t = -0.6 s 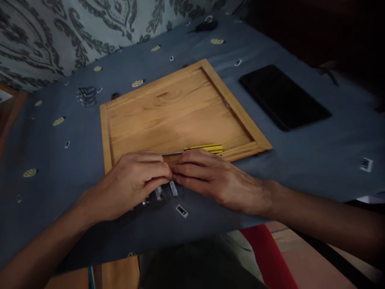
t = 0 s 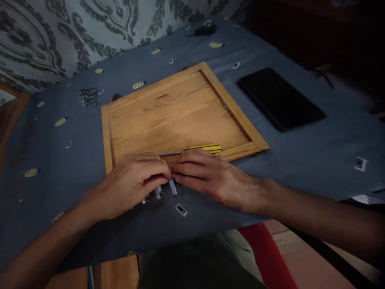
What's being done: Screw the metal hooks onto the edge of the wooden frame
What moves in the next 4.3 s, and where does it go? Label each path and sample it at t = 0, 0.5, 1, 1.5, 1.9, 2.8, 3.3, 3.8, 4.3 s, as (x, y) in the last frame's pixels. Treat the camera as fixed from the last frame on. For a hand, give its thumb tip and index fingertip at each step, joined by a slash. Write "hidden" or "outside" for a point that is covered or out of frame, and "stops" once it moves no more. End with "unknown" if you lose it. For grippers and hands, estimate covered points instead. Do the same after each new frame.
left hand: (168, 172)/(168, 184) (168, 172)/(168, 181) (173, 171)/(167, 185) (153, 170)/(158, 171) (161, 184)/(167, 177) (168, 194)/(169, 184) (172, 196)/(170, 189) (174, 195)/(168, 194) (175, 197)/(169, 193)
right hand: (181, 182)/(171, 180) (181, 182)/(172, 180) (181, 183)/(170, 180) (183, 182)/(173, 179) (182, 182)/(171, 180) (181, 182)/(171, 178) (181, 181)/(171, 178) (187, 176)/(175, 174) (207, 152)/(203, 150)

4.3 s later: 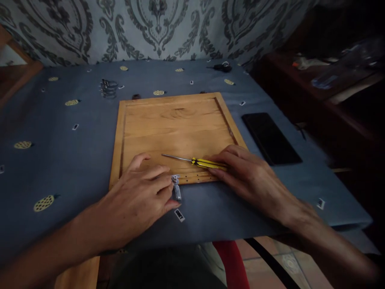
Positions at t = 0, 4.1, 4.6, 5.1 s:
yellow and black screwdriver: (202, 163) hidden (205, 171) (204, 177)

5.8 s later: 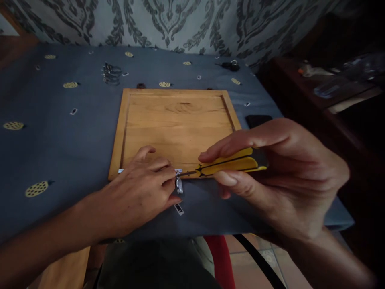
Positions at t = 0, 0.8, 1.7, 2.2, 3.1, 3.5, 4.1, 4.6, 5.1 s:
yellow and black screwdriver: (223, 165) (218, 158) (214, 163) (211, 162) (211, 163) (211, 165) (236, 156) (218, 156) (209, 157)
right hand: (203, 174)/(223, 156) (219, 166)/(218, 124) (202, 173)/(206, 139) (198, 174)/(209, 139) (197, 172)/(211, 145) (195, 170)/(209, 145) (217, 154)/(234, 135) (204, 160)/(219, 132) (202, 161)/(207, 131)

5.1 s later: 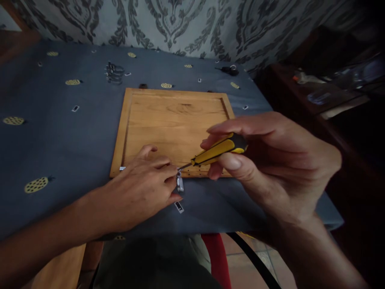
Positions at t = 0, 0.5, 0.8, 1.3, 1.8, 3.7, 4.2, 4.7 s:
yellow and black screwdriver: (214, 153) (213, 157) (213, 156) (215, 157) (214, 153) hidden (219, 160) (224, 161)
right hand: (206, 157)/(213, 127) (190, 172)/(215, 151) (191, 171)/(213, 142) (197, 165)/(217, 147) (205, 156)/(209, 133) unknown

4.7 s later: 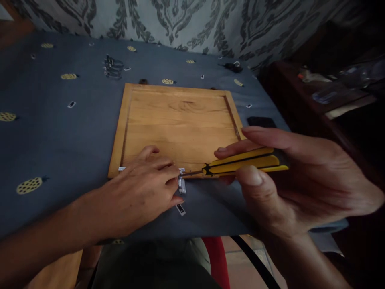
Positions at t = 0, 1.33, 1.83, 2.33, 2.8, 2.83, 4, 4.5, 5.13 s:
yellow and black screwdriver: (234, 165) (222, 166) (218, 165) (222, 162) (226, 160) (226, 160) (219, 160) (221, 159) (249, 160)
right hand: (217, 169)/(245, 127) (211, 166)/(209, 140) (205, 169)/(209, 146) unknown

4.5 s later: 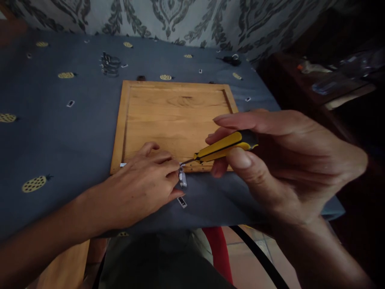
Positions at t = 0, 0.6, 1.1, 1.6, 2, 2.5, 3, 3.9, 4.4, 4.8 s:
yellow and black screwdriver: (219, 149) (246, 149) (227, 144) (222, 149) (222, 153) (227, 153) (231, 153) (224, 159) (274, 147) (245, 156)
right hand: (214, 152)/(221, 111) (250, 141)/(268, 103) (231, 143)/(248, 104) (211, 157)/(221, 118) (205, 158)/(218, 137) unknown

